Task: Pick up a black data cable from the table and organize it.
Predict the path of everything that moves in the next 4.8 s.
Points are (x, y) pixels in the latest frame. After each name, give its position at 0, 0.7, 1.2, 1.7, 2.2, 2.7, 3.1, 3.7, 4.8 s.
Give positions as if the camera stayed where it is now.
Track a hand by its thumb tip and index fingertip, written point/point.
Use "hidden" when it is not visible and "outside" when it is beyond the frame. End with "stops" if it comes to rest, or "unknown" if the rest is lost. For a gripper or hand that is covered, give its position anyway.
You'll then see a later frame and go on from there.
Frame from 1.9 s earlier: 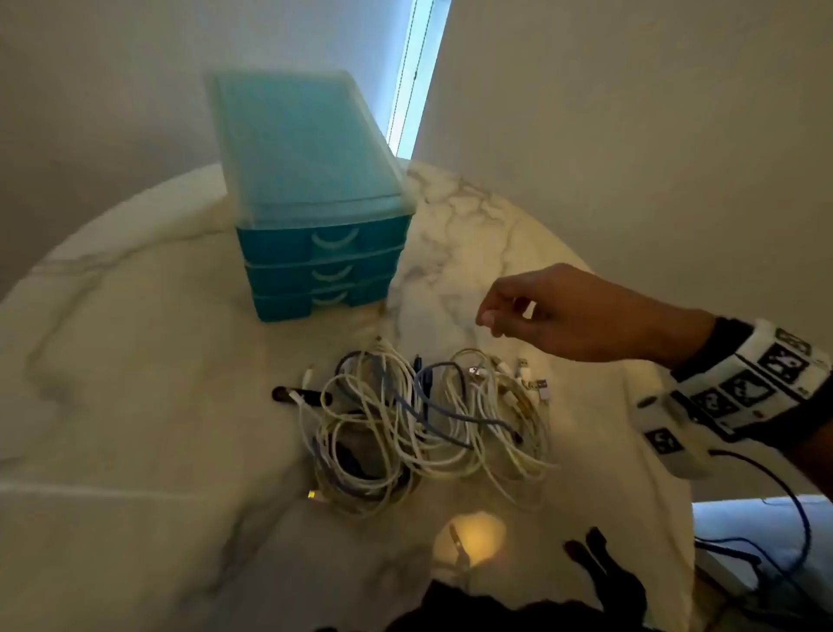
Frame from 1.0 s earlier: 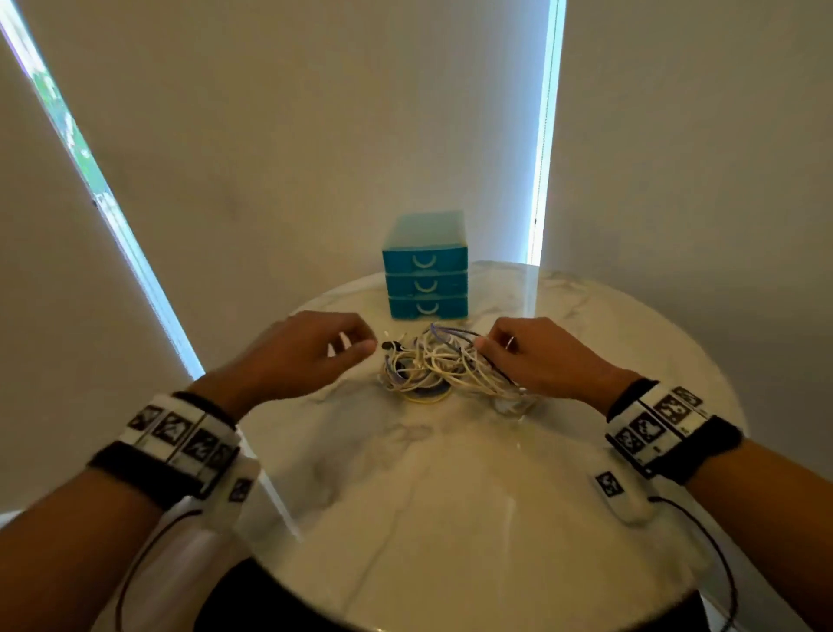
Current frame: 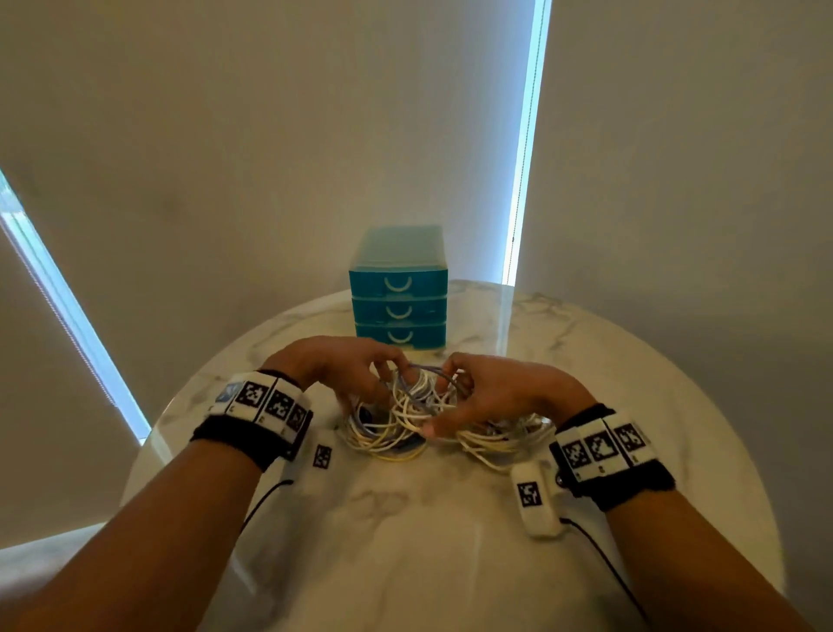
black data cable: (429, 371) (440, 353) (447, 337) (454, 301) (451, 322) (469, 319) (463, 311) (430, 311) (451, 175)
tangled bunch of white cables: (429, 420) (418, 404) (418, 404) (418, 404) (418, 404) (418, 404) (418, 404) (418, 404) (435, 384)
left hand: (388, 402)/(410, 376) (425, 357)/(417, 365) (420, 358)/(407, 327) (429, 318)/(426, 309) (403, 309)/(403, 309) (414, 310)/(400, 298) (459, 332)/(454, 329) (364, 279)/(384, 284) (419, 260)/(413, 269)
right hand: (425, 428)/(439, 390) (456, 360)/(462, 375) (480, 286)/(474, 308) (508, 278)/(513, 257) (462, 318)/(504, 263) (487, 301)/(498, 298) (488, 297)/(485, 287) (448, 342)/(453, 305) (496, 268)/(500, 283)

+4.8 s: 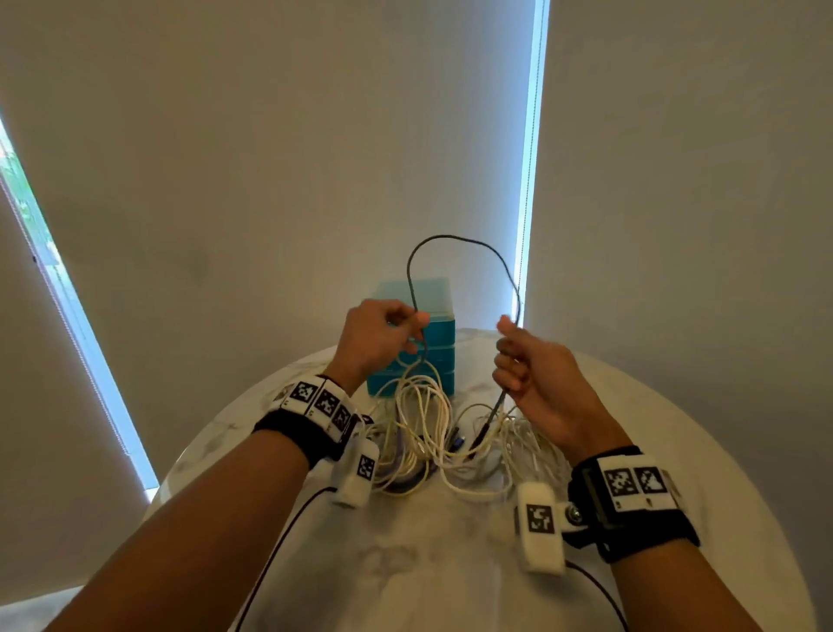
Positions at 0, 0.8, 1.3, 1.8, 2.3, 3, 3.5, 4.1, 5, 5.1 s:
black data cable: (456, 237) (575, 318) (519, 322) (536, 323) (563, 327) (548, 330) (533, 322) (482, 301) (407, 336) (405, 334)
tangled bunch of white cables: (442, 437) (426, 434) (417, 435) (426, 430) (428, 423) (416, 438) (426, 460) (396, 475) stops
left hand: (427, 314)/(421, 322) (429, 402)/(422, 393) (426, 329)/(422, 334) (439, 368)/(440, 358) (428, 393)/(426, 371) (416, 377)/(408, 385) (416, 421)/(410, 391) (415, 322)/(423, 339) (357, 280)/(380, 295) (362, 279)/(384, 292)
right hand: (499, 322)/(504, 336) (511, 315)/(493, 310) (420, 434)/(411, 416) (440, 362)/(442, 358) (468, 355)/(465, 348) (461, 359)/(457, 348) (478, 345)/(476, 337) (509, 337)/(472, 355) (426, 414)/(424, 357) (423, 413)/(404, 373)

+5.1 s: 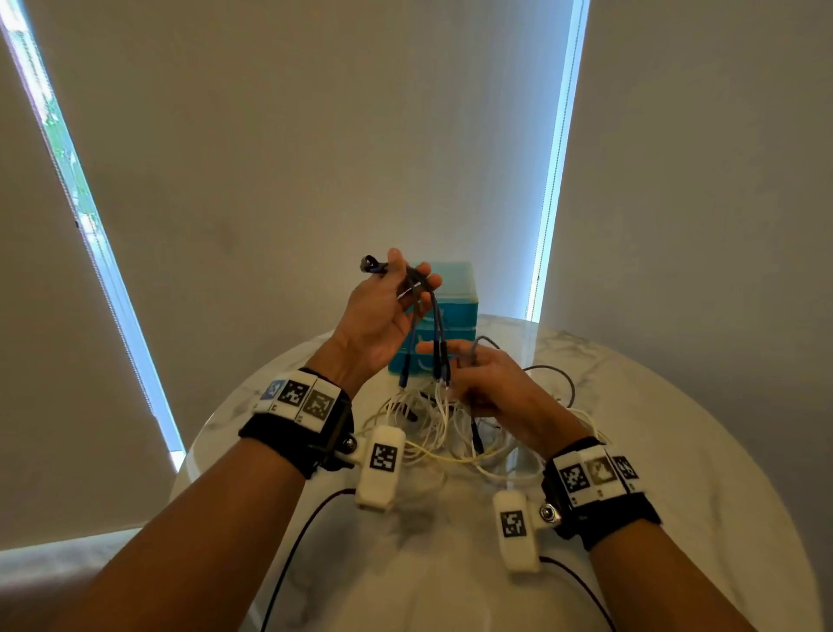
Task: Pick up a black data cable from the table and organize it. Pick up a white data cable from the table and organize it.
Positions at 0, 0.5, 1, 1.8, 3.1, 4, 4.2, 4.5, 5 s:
black data cable: (433, 310) (533, 279) (530, 283) (413, 237) (359, 335) (452, 332) (448, 332) (428, 300) (447, 333)
tangled bunch of white cables: (442, 427) (442, 427) (442, 427) (442, 427) (442, 427) (442, 427) (442, 427) (442, 427) (477, 402)
left hand: (395, 254)/(415, 268) (458, 291)/(439, 316) (517, 364)/(509, 368) (248, 172)/(279, 188) (330, 369)/(313, 364) (429, 315)/(436, 361) (435, 313)/(429, 357) (414, 291)/(429, 321) (477, 334)/(471, 356)
right hand: (447, 386)/(430, 348) (522, 285)/(504, 299) (528, 271)/(512, 282) (515, 247)/(483, 262) (478, 264)/(456, 285) (435, 327)/(448, 326) (467, 325)/(465, 330) (476, 336)/(484, 354) (508, 312)/(498, 314)

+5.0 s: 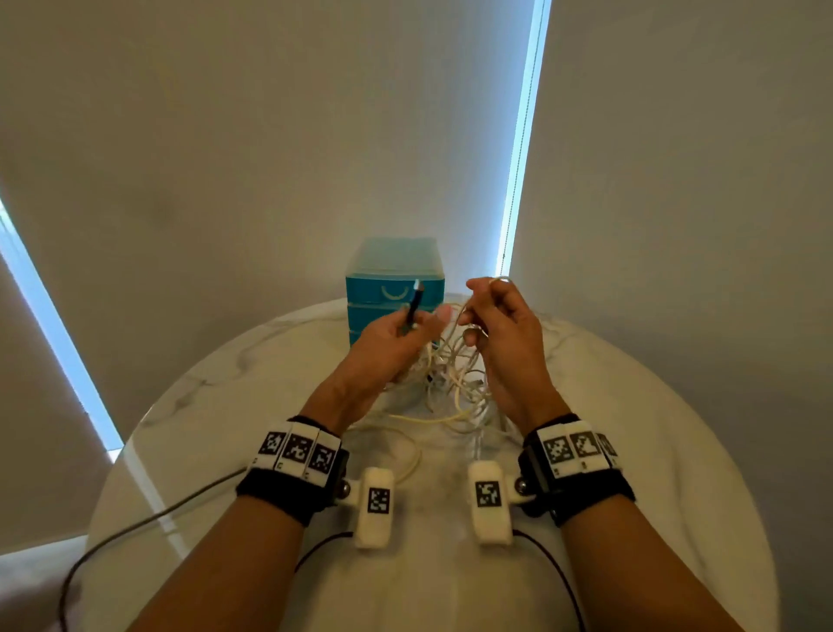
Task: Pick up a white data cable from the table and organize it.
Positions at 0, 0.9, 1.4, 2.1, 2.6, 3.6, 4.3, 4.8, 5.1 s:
black data cable: (413, 310) (439, 326) (165, 564) (142, 578) (403, 342) (128, 574) (301, 286) (380, 317) (374, 311)
white data cable with strap: (469, 308) (472, 317) (470, 316) (483, 295) (438, 323) (401, 249) (400, 213) (453, 316) (460, 342)
tangled bunch of white cables: (449, 384) (472, 416) (454, 412) (444, 397) (444, 402) (411, 387) stops
left hand: (445, 310)/(438, 334) (449, 322)/(449, 329) (434, 339)/(443, 370) (405, 335)/(421, 343) (430, 338)/(425, 321) (322, 278)/(333, 266) (329, 288)/(328, 285) (401, 310)/(396, 303) (396, 307)/(400, 309)
right hand: (478, 287)/(466, 289) (469, 332)/(461, 333) (507, 296)/(489, 292) (461, 307)/(461, 310) (470, 310)/(456, 312) (418, 339)/(445, 335) (448, 188)/(442, 199) (390, 257)/(382, 254) (412, 312)/(415, 286)

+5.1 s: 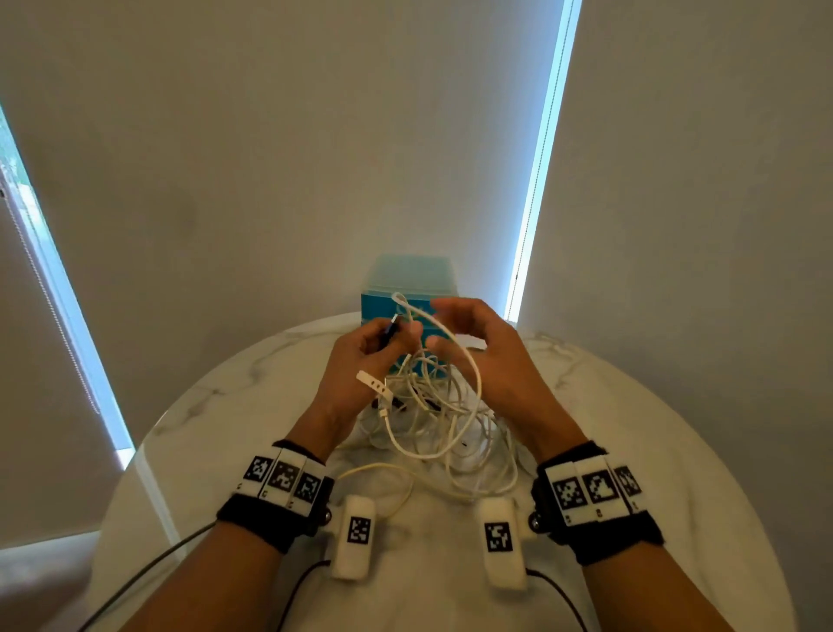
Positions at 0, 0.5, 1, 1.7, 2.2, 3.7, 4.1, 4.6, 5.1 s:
black data cable: (389, 332) (394, 320) (154, 565) (146, 573) (147, 565) (144, 557) (147, 560) (136, 567) (130, 568)
white data cable with strap: (474, 367) (377, 375) (560, 375) (448, 346) (395, 362) (418, 404) (427, 391) (397, 372) (388, 351)
tangled bunch of white cables: (440, 420) (455, 464) (478, 431) (460, 435) (460, 422) (462, 432) (459, 447) (446, 445) (432, 426)
left hand: (411, 329)/(415, 331) (417, 317)/(424, 322) (443, 356)/(454, 380) (414, 319)/(415, 320) (377, 307)/(381, 317) (416, 313)/(426, 331) (446, 333)/(447, 346) (376, 295)/(383, 317) (358, 293)/(389, 309)
right hand: (428, 336)/(432, 310) (430, 379)/(436, 378) (515, 318)/(520, 312) (480, 360)/(481, 371) (505, 337)/(501, 338) (532, 322)/(540, 316) (448, 382)/(455, 367) (471, 390)/(477, 363) (496, 289)/(500, 287)

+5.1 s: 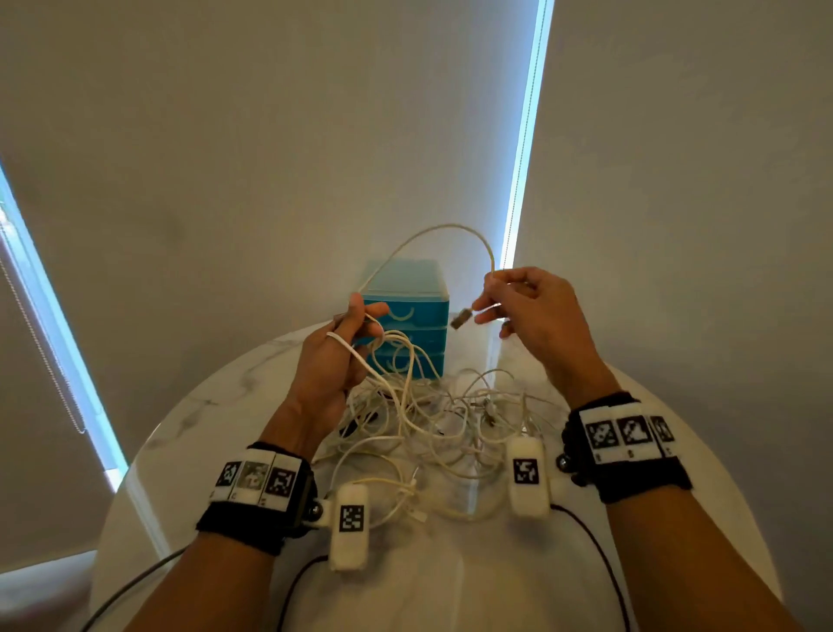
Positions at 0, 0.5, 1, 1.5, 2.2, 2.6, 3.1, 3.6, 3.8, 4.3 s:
black data cable: (134, 580) (135, 577) (123, 579) (137, 574) (152, 562) (151, 563) (146, 567) (138, 563) (131, 571) (132, 572)
white data cable with strap: (384, 352) (382, 315) (390, 347) (392, 318) (462, 319) (455, 299) (375, 345) (360, 305) (391, 314) (394, 366)
tangled bunch of white cables: (436, 417) (420, 424) (425, 415) (429, 404) (431, 409) (438, 416) (430, 419) (429, 425) stops
left hand: (353, 297)/(383, 311) (360, 295)/(387, 297) (350, 282)/(368, 299) (384, 316)/(396, 295) (391, 305)/(410, 301) (427, 317)/(421, 305) (389, 312)/(392, 323) (374, 302)/(380, 301) (431, 361)/(438, 371) (410, 343)/(412, 350)
right hand: (487, 288)/(490, 285) (379, 337)/(386, 336) (417, 269)/(444, 313) (412, 297)/(414, 307) (456, 272)/(453, 273) (457, 242)/(444, 239) (432, 320)/(426, 343) (431, 291)/(425, 328) (477, 226)/(453, 290) (425, 344)/(451, 375)

